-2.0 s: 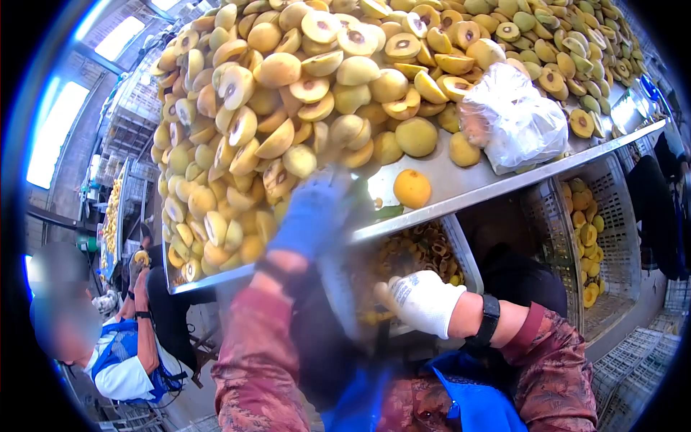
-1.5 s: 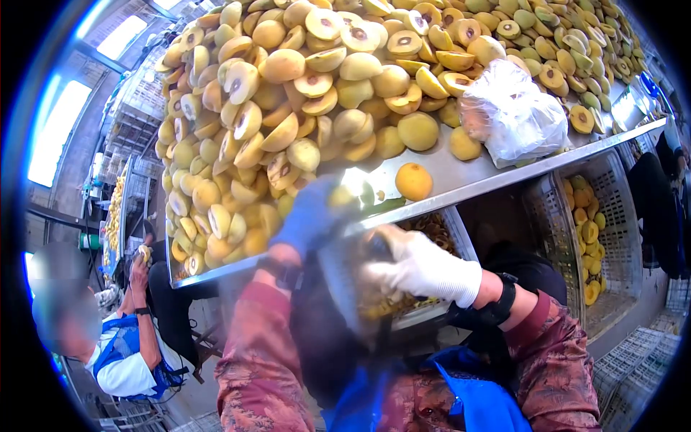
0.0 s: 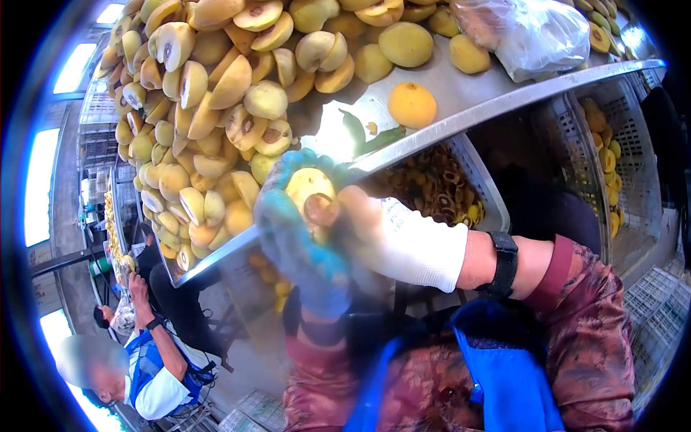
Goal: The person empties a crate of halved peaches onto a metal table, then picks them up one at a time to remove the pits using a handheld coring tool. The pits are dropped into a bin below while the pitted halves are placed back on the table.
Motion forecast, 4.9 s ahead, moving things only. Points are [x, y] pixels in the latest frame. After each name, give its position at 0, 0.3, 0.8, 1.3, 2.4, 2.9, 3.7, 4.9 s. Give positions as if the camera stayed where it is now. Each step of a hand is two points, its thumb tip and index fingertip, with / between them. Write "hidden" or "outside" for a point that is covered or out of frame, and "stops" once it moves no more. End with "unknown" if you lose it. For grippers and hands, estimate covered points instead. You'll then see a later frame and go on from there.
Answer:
dark-handled coring tool: [338, 225] [333, 225] [333, 229] [343, 251] [361, 265] [357, 274] hidden [343, 206]
pale yellow peach half: [311, 199] [308, 201] [311, 205] [339, 212] [340, 210] [295, 220] hidden hidden
orange peach half: [411, 105] [411, 105] [411, 105] [411, 105] [411, 105] [411, 105] [418, 90] [313, 199]
left hand: [269, 214]/[288, 163] [254, 206]/[290, 159] [261, 211]/[286, 168] [314, 199]/[333, 184] [314, 216]/[319, 176] [229, 202]/[287, 162] [433, 103]/[405, 80] [251, 196]/[289, 148]
right hand: [341, 201]/[345, 242] [335, 211]/[349, 236] [337, 224]/[339, 232] [349, 280]/[350, 253] [356, 308]/[372, 306] [359, 295]/[345, 270] [407, 266]/[400, 260] [336, 222]/[354, 212]

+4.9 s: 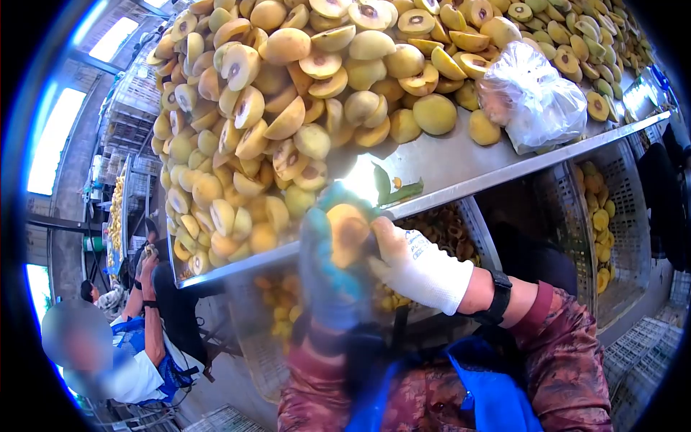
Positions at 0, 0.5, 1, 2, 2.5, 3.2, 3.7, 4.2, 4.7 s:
dark-handled coring tool: [370, 242] [366, 255] [367, 273] hidden hidden [392, 199] [374, 237] [371, 244] [365, 261]
orange peach half: [345, 233] [347, 235] [366, 245] [254, 272] hidden hidden hidden hidden hidden
left hand: [305, 220]/[337, 189] [328, 234]/[336, 197] [355, 232]/[370, 216] [240, 257]/[244, 238] [303, 131]/[279, 108] [295, 215]/[336, 188] [314, 220]/[322, 193] [307, 226]/[334, 191] [326, 236]/[332, 200]
right hand: [364, 253]/[377, 249] [367, 240]/[364, 266] [366, 292]/[368, 266] [417, 275]/[409, 269] [388, 285]/[382, 265] [364, 223]/[371, 195] [371, 252]/[375, 228] [373, 235]/[372, 248] [362, 279]/[370, 255]

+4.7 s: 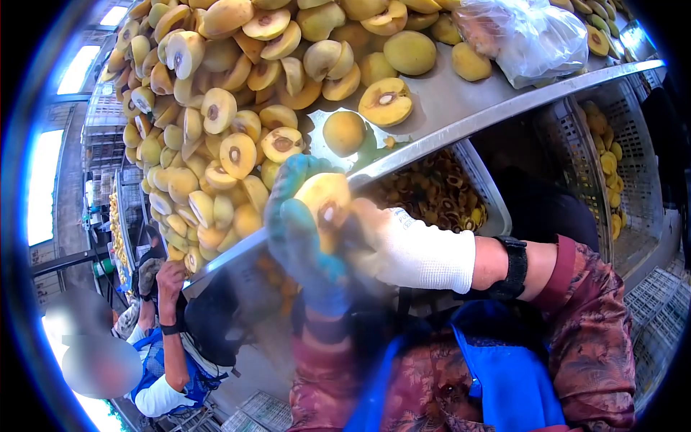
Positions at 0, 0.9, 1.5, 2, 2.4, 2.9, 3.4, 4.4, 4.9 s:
dark-handled coring tool: [350, 231] [364, 256] [372, 240] [377, 230] [384, 147] [366, 177] [360, 199] [356, 236] [360, 240]
large golden peach half: [325, 206] [342, 210] hidden hidden hidden hidden hidden hidden hidden
large yellow peach half: [185, 53] [185, 53] [185, 53] [335, 143] [327, 164] [356, 201] [319, 197] [319, 212] [329, 208]
left hand: [289, 213]/[295, 168] [297, 209]/[337, 165] [241, 258]/[219, 238] [331, 155]/[329, 118] [316, 165]/[302, 133] [322, 191]/[335, 158] [260, 191]/[289, 149] [288, 229]/[291, 166] [307, 207]/[322, 160]
right hand: [349, 253]/[355, 223] [357, 296]/[360, 287] [416, 257]/[409, 252] [385, 249]/[385, 226] [364, 171]/[373, 132] [370, 188]/[356, 164] [353, 224]/[367, 195] [352, 266]/[358, 242] [351, 269]/[353, 245]

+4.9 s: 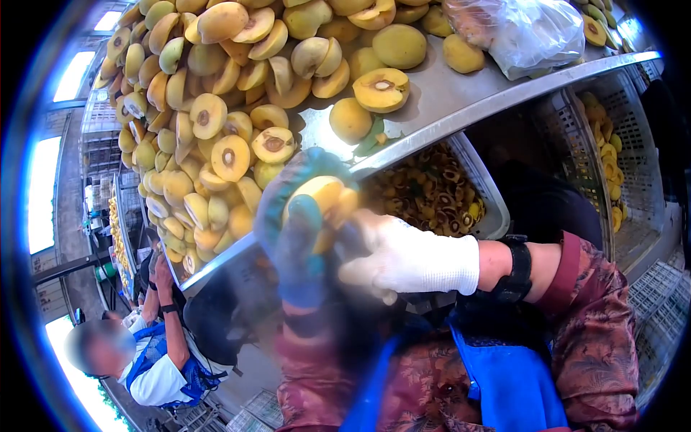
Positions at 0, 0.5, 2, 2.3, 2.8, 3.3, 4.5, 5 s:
dark-handled coring tool: [349, 240] [347, 244] hidden hidden hidden [374, 177] [333, 205] [327, 232]
large yellow peach half: [320, 207] [318, 209] [298, 224] [215, 279] hidden hidden hidden hidden
small pale peach half: [274, 145] [274, 145] [274, 145] [274, 145] [280, 140] [281, 155] [300, 201] [297, 211]
left hand: [290, 209]/[308, 160] [302, 211]/[310, 165] [297, 198]/[305, 167] [242, 260]/[228, 245] [276, 150]/[262, 122] [284, 169]/[276, 135] [263, 198]/[283, 153] [272, 219]/[271, 179]
right hand: [339, 270]/[342, 245] [339, 285]/[346, 266] [365, 251]/[354, 221] [405, 233]/[390, 219] [400, 199]/[395, 189] [374, 196]/[378, 170] [332, 226]/[341, 200] [319, 215]/[333, 242]

